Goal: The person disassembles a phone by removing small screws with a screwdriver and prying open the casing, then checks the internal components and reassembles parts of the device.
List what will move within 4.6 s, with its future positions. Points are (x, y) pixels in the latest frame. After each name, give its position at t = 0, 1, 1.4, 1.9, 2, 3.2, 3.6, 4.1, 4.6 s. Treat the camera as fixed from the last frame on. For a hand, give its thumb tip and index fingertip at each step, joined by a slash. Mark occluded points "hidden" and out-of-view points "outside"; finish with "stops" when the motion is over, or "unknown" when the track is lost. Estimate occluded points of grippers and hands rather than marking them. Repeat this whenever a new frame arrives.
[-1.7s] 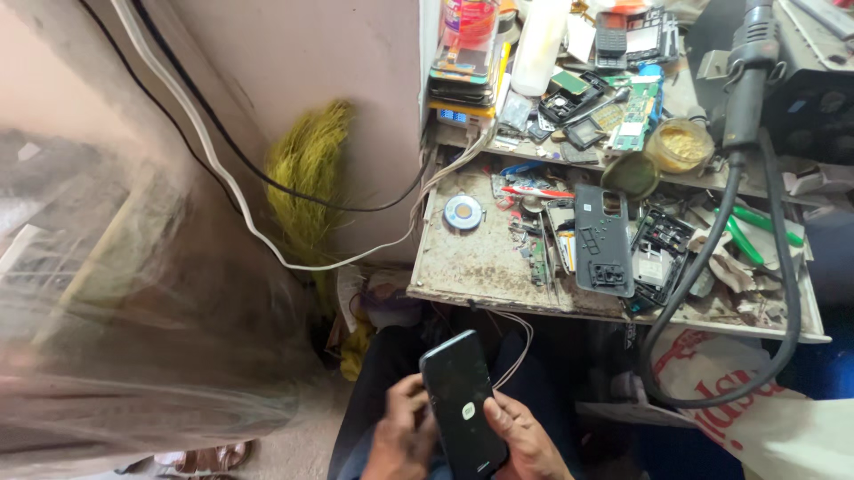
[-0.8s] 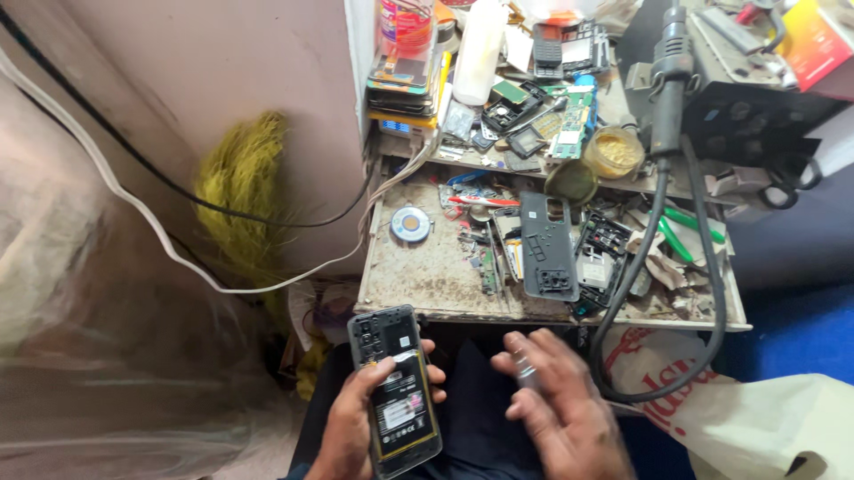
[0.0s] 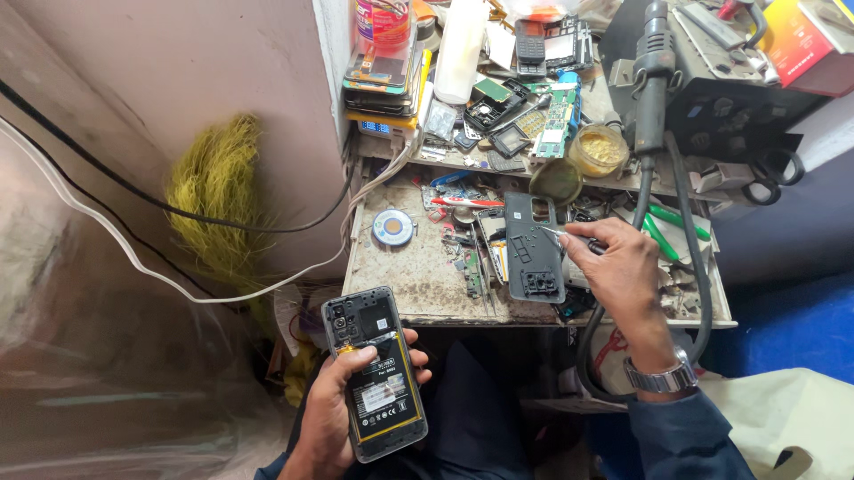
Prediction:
smartphone with exposed battery: (375, 373) (386, 341) (333, 372) (331, 388) (334, 389) (378, 417) (399, 436) (406, 444) (408, 441)
small precision screwdriver: (576, 240) (507, 277) (432, 289) (441, 298) (454, 294) (550, 297) (418, 355) (386, 361) (392, 357)
black plastic motherboard cover: (540, 283) (540, 283) (540, 283) (540, 283) (540, 283) (512, 303) (422, 362) (408, 396) (409, 395)
left hand: (367, 349)/(403, 331) (386, 315)/(379, 276) (329, 344)/(326, 314) (326, 357)/(327, 330) (328, 359)/(330, 331) (376, 389)/(333, 333) (369, 408)/(388, 354) (378, 421)/(388, 358) (381, 402)/(388, 360)
right hand: (564, 239)/(571, 227) (497, 277)/(497, 258) (438, 309)/(433, 282) (445, 312)/(434, 283) (456, 306)/(449, 280) (517, 314)/(507, 294) (413, 390)/(406, 369) (385, 392)/(383, 376) (389, 387)/(384, 361)

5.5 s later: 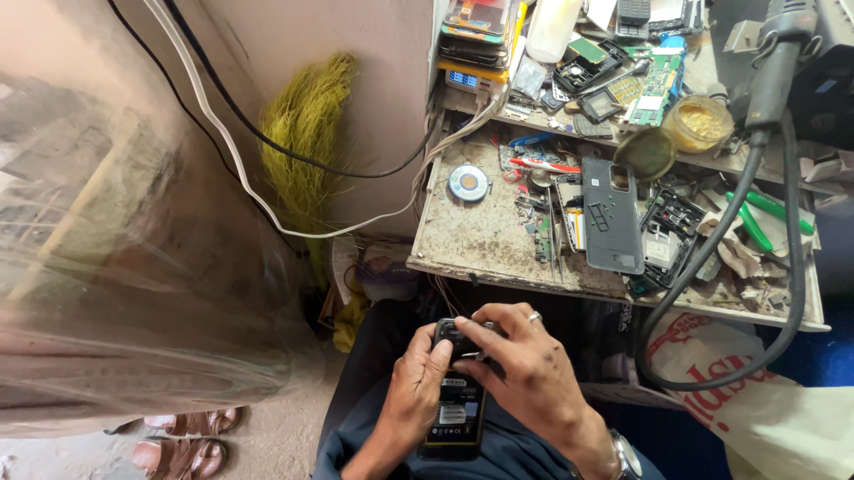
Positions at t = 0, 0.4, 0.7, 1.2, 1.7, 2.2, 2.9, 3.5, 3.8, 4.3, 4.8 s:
smartphone with exposed battery: (455, 389) (461, 393) (462, 398) (422, 383) (422, 378) (422, 373) (436, 369) (454, 381) stops
small precision screwdriver: (483, 355) (509, 336) (508, 340) (667, 268) (548, 267) (537, 259) (544, 302) (501, 355) (502, 357) (500, 359) (494, 346)
black plastic motherboard cover: (459, 339) (468, 351) (469, 351) (421, 334) (418, 328) (418, 322) (428, 316) (454, 325) stops
left hand: (447, 342)/(456, 328) (456, 350)/(461, 342) (461, 355)/(462, 346) (410, 341)/(414, 328) (409, 337)/(399, 304) (409, 335)/(410, 306) (422, 330)/(438, 316) (446, 337)/(459, 335) (448, 340)/(460, 341) (447, 339)/(461, 344) (451, 350)/(460, 340)
right hand: (463, 364)/(464, 319) (469, 345)/(467, 337) (467, 345)/(464, 337) (647, 278)/(659, 236) (528, 261)/(536, 246) (517, 254)/(524, 243) (528, 299)/(534, 283) (486, 361)/(489, 339) (488, 360)/(491, 340) (489, 363)/(491, 343) (491, 353)/(496, 335)

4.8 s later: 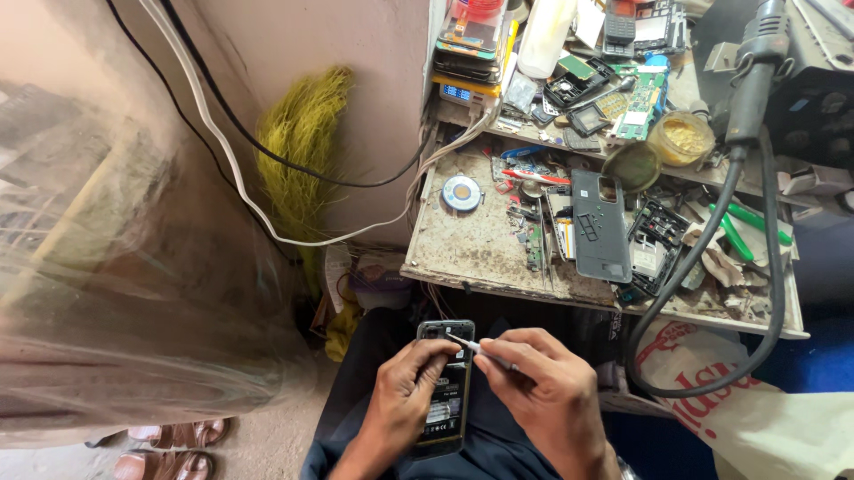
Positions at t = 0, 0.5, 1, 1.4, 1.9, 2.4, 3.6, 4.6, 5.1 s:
smartphone with exposed battery: (442, 389) (445, 387) (441, 379) (438, 366) (440, 365) (440, 362) (429, 397) (454, 381) (448, 386)
small precision screwdriver: (487, 353) (471, 352) (472, 355) (474, 356) (470, 351) (461, 347) (539, 281) (495, 356) (498, 364)
left hand: (445, 358)/(454, 348) (447, 371)/(455, 350) (441, 374)/(454, 348) (435, 384)/(455, 349) (431, 386)/(453, 348) (432, 389)/(454, 352) (434, 361)/(441, 348) (447, 344)/(461, 337) (444, 346)/(456, 345)
right hand: (484, 360)/(489, 343) (466, 359)/(469, 340) (466, 360)/(472, 340) (464, 367)/(472, 337) (464, 356)/(467, 339) (464, 357)/(471, 335) (519, 278)/(532, 272) (489, 360)/(492, 347) (484, 369)/(489, 356)

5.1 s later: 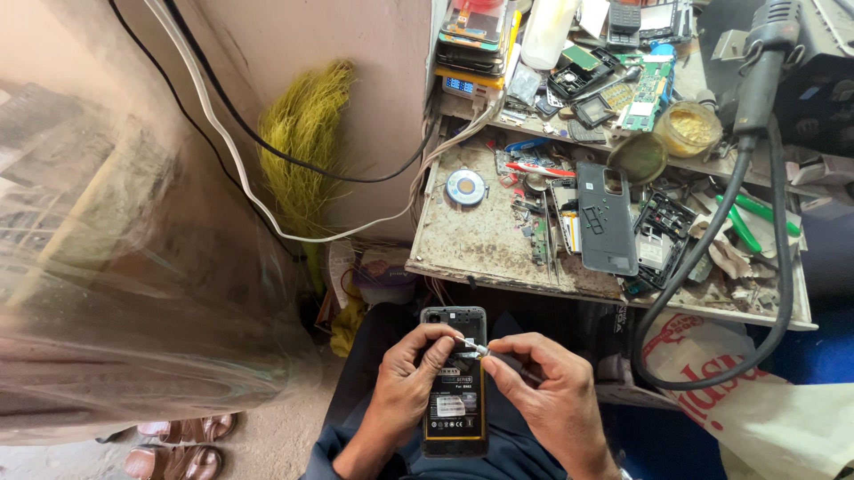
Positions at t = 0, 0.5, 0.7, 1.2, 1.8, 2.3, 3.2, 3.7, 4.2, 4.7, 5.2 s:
smartphone with exposed battery: (454, 381) (445, 385) (446, 385) (442, 389) (442, 389) (439, 373) (439, 368) (442, 367) (445, 383) (479, 398) (478, 394)
small precision screwdriver: (503, 360) (501, 366) (500, 366) (496, 373) (461, 379) (445, 371) (461, 382) (453, 377) (475, 365) (532, 354) (537, 350)
black plastic motherboard cover: (454, 328) (455, 334) (454, 336) (449, 341) (448, 342) (442, 338) (442, 337) (444, 337) (449, 339) (496, 352) (496, 348)
left hand: (449, 342)/(461, 341) (453, 352)/(459, 349) (453, 353)/(459, 349) (449, 356)/(425, 295) (449, 360)/(397, 294) (443, 358)/(395, 297) (442, 362)/(400, 301) (443, 364)/(405, 301) (451, 359)/(408, 300) (468, 369)/(454, 339) (391, 340)/(397, 340)
right hand: (490, 364)/(494, 352) (489, 372)/(493, 353) (489, 369)/(493, 349) (486, 376)/(491, 357) (454, 386)/(456, 369) (450, 388)/(456, 365) (450, 390)/(458, 355) (455, 379)/(459, 349) (485, 376)/(482, 349) (512, 357)/(503, 356) (519, 355)/(515, 365)

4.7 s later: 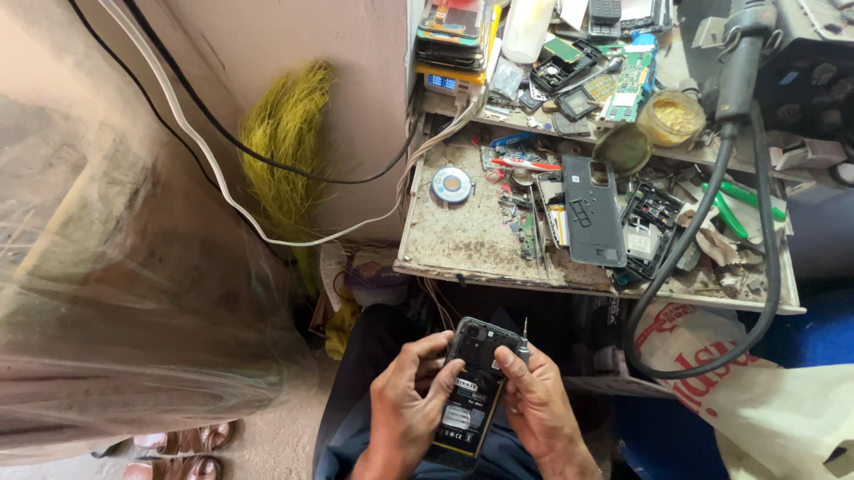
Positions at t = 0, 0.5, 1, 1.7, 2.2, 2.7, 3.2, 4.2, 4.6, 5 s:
smartphone with exposed battery: (472, 393) (473, 390) (465, 399) (419, 376) (417, 374) (465, 383) (469, 391) (458, 385) (460, 387) (453, 382)
small precision screwdriver: (524, 348) (529, 343) (515, 345) (652, 225) (642, 220) (544, 359) (516, 366) (512, 374) (493, 373) (483, 369)
black plastic motherboard cover: (488, 347) (489, 343) (474, 349) (416, 341) (413, 338) (465, 330) (467, 336) (457, 335) stops
left hand: (461, 365)/(445, 335) (382, 339)/(388, 339) (464, 359)/(469, 357) (407, 351)/(414, 336) (404, 349)/(410, 335) (454, 343)/(451, 309) (464, 351)/(477, 348) (445, 352)/(464, 329) (446, 357)/(464, 330) (446, 361)/(464, 330)
right hand: (505, 352)/(496, 351) (512, 349)/(509, 360) (498, 351)/(491, 351) (632, 223)/(644, 209) (621, 220)/(633, 206) (533, 369)/(541, 352) (509, 381)/(514, 363) (510, 380)/(514, 365) (489, 382)/(492, 367) (484, 383)/(486, 365)

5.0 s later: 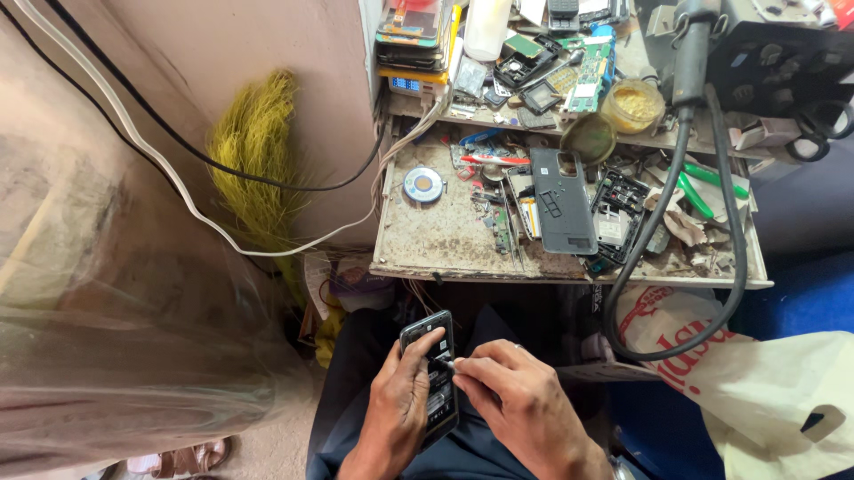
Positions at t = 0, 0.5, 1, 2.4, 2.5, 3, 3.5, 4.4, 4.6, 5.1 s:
smartphone with exposed battery: (431, 381) (429, 372) (424, 362) (429, 369) (430, 367) (430, 366) (433, 366) (436, 360) (438, 360) (426, 381)
small precision screwdriver: (458, 367) (452, 366) (459, 372) (462, 373) (457, 369) (464, 373) (453, 367) (469, 373) (467, 373) (610, 210)
left hand: (424, 361)/(439, 329) (424, 366)/(437, 330) (419, 368)/(432, 328) (422, 372)/(387, 319) (423, 371)/(387, 318) (423, 369)/(396, 316) (427, 369)/(402, 316) (431, 368)/(404, 315) (432, 366)/(404, 310) (409, 355)/(428, 327)
right hand: (459, 380)/(460, 363) (451, 373)/(461, 358) (447, 377)/(454, 350) (449, 372)/(456, 360) (450, 378)/(455, 356) (451, 372)/(456, 346) (452, 373)/(459, 348) (456, 375)/(461, 340) (455, 374)/(463, 343) (596, 208)/(608, 198)

